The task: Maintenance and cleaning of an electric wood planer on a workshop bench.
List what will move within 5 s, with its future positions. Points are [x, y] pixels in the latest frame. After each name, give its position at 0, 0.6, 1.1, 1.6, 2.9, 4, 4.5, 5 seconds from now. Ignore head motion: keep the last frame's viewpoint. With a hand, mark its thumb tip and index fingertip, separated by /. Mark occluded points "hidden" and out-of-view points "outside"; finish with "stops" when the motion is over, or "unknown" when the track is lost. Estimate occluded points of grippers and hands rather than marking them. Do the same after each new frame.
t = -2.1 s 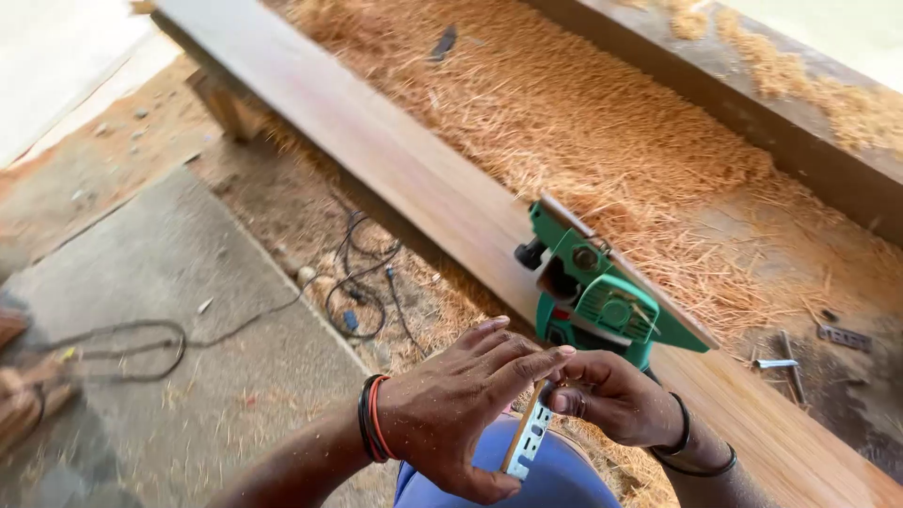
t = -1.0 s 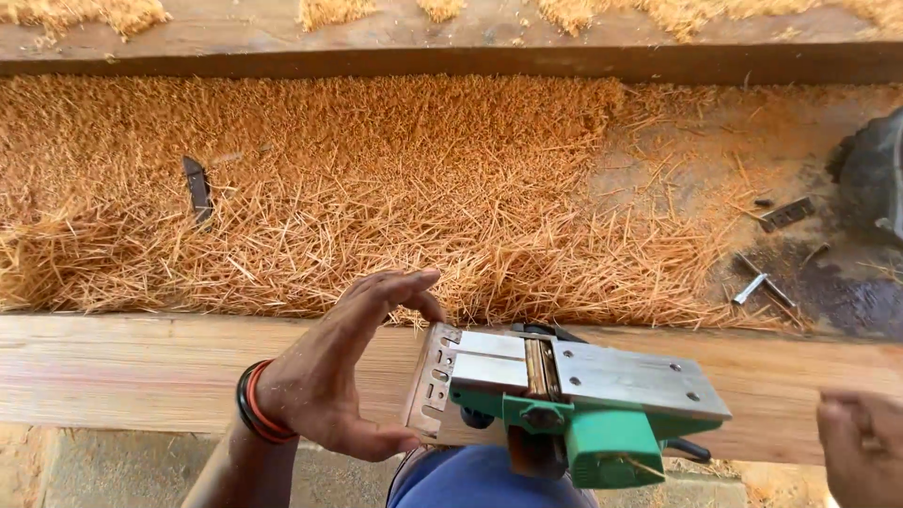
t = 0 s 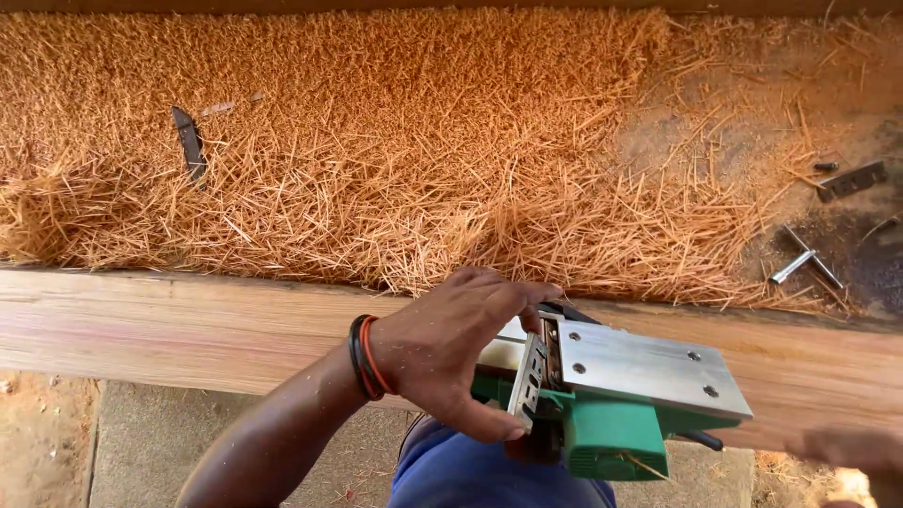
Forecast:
slotted metal planer blade: [529, 378] [522, 400] [517, 397] [515, 393] [523, 349] [480, 372] [512, 383] [535, 391]
green electric wood planer: [590, 385] [584, 386] [581, 384] [588, 386] [592, 384] [575, 376] [555, 370] [584, 378]
left hand: [507, 433]/[555, 290] [508, 454]/[554, 314] [504, 447]/[543, 316] [505, 443]/[539, 316] [543, 421]/[520, 344] [461, 420]/[489, 286] [493, 429]/[524, 294] [522, 440]/[554, 318]

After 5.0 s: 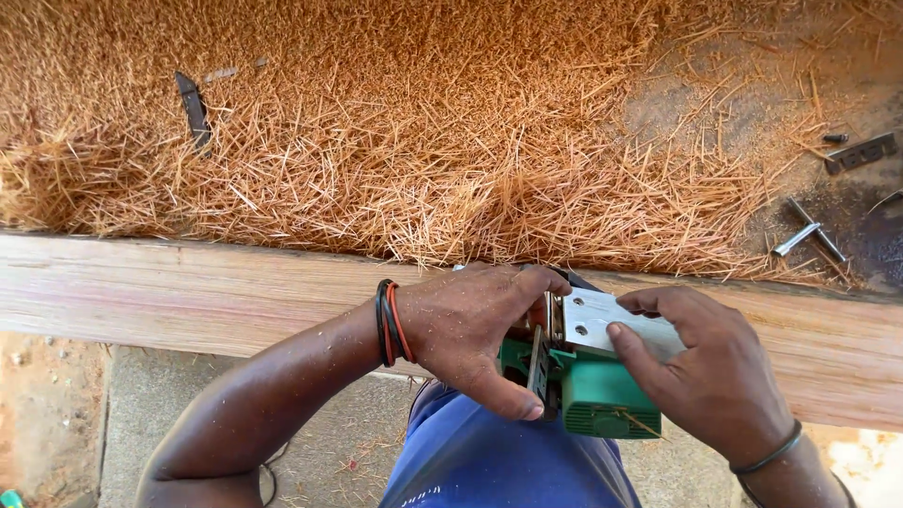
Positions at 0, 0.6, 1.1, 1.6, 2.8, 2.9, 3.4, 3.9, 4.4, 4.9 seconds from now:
slotted metal planer blade: [539, 364] [549, 350] [555, 349] [546, 371] [544, 366] [545, 353] [543, 328] [542, 306] stops
left hand: [526, 415]/[559, 289] [546, 404]/[571, 284] [569, 408]/[566, 298] [541, 427]/[564, 292] [534, 413]/[559, 282] [541, 406]/[560, 280] [536, 376]/[556, 265] [539, 347]/[554, 250] [540, 352]/[563, 261] [538, 349]/[568, 261]
right hand: [615, 332]/[626, 303] [619, 333]/[634, 308] [609, 340]/[624, 311] [609, 344]/[622, 315] [605, 345]/[617, 317] [605, 345]/[617, 317] [606, 346]/[619, 318] [607, 347]/[620, 317] [600, 351]/[613, 315] [590, 359]/[590, 318]

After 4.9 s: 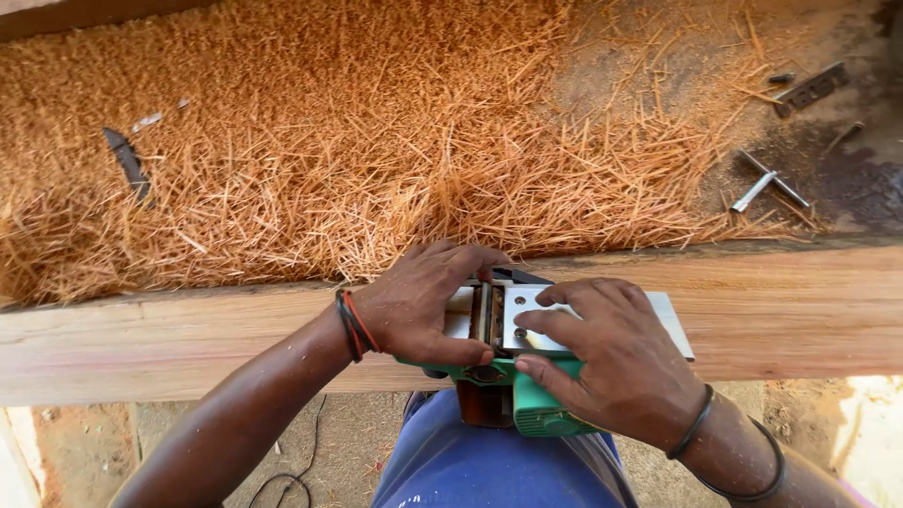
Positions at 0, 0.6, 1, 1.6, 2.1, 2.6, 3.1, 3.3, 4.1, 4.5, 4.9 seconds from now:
left hand: [479, 361]/[502, 263] [473, 346]/[484, 246] [465, 351]/[481, 252] [471, 357]/[487, 256] [483, 367]/[495, 267] stops
right hand: [526, 366]/[524, 322] [637, 452]/[628, 385] [726, 384]/[712, 338] outside/[796, 496] [530, 386]/[531, 342] [508, 359]/[507, 332] [511, 361]/[505, 332] [511, 362]/[506, 333] [515, 359]/[509, 333] [513, 357]/[506, 329] [516, 355]/[510, 317]

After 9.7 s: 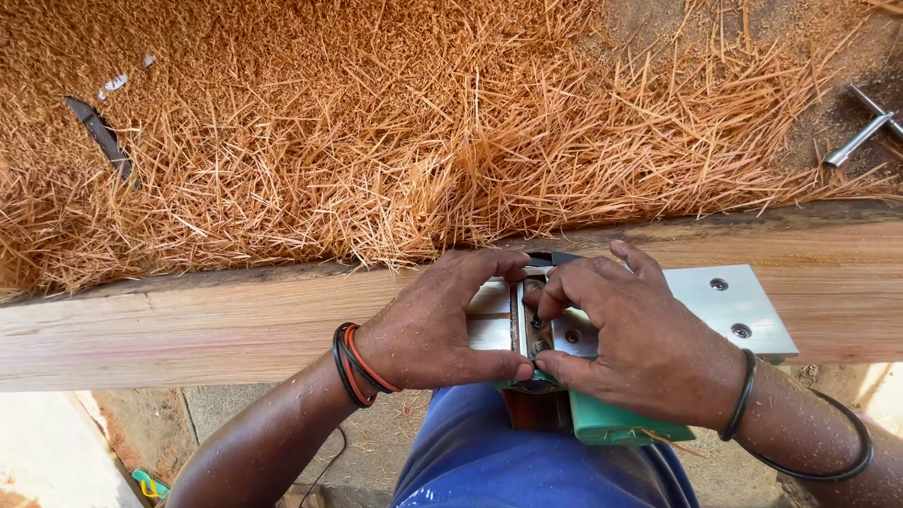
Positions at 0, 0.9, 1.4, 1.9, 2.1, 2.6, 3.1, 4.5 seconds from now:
left hand: [520, 376]/[517, 257] [514, 380]/[513, 262] [515, 385]/[514, 266] [515, 385]/[512, 265] [514, 383]/[512, 265] [513, 380]/[511, 262] [514, 390]/[511, 261] [507, 414]/[527, 355]
right hand: [546, 365]/[548, 317] [543, 371]/[543, 319] [542, 374]/[548, 323] [541, 372]/[544, 318] [540, 371]/[540, 318] [541, 369]/[541, 318] [539, 372]/[539, 318] [540, 303]/[541, 286]

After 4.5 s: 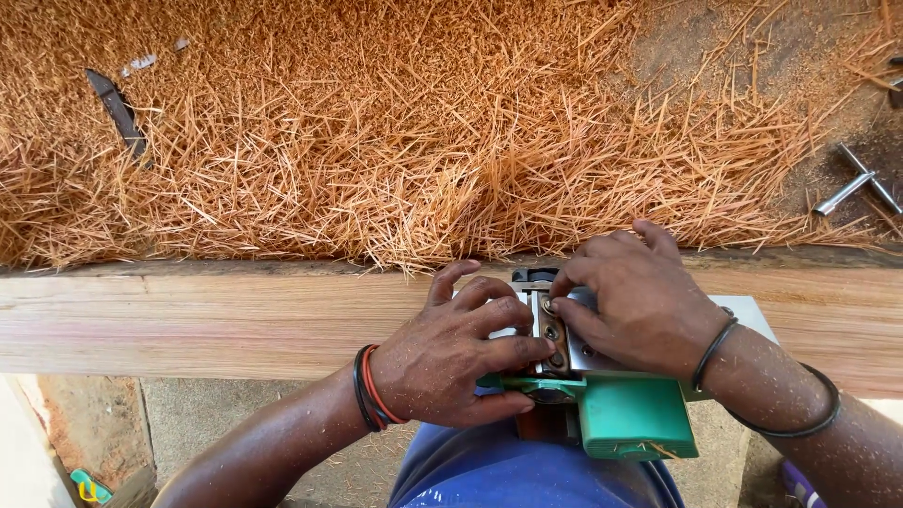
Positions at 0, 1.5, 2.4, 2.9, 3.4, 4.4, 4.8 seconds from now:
right hand: [560, 307]/[560, 291] [555, 328]/[556, 296] [558, 316]/[559, 298] [556, 312]/[557, 291] stops

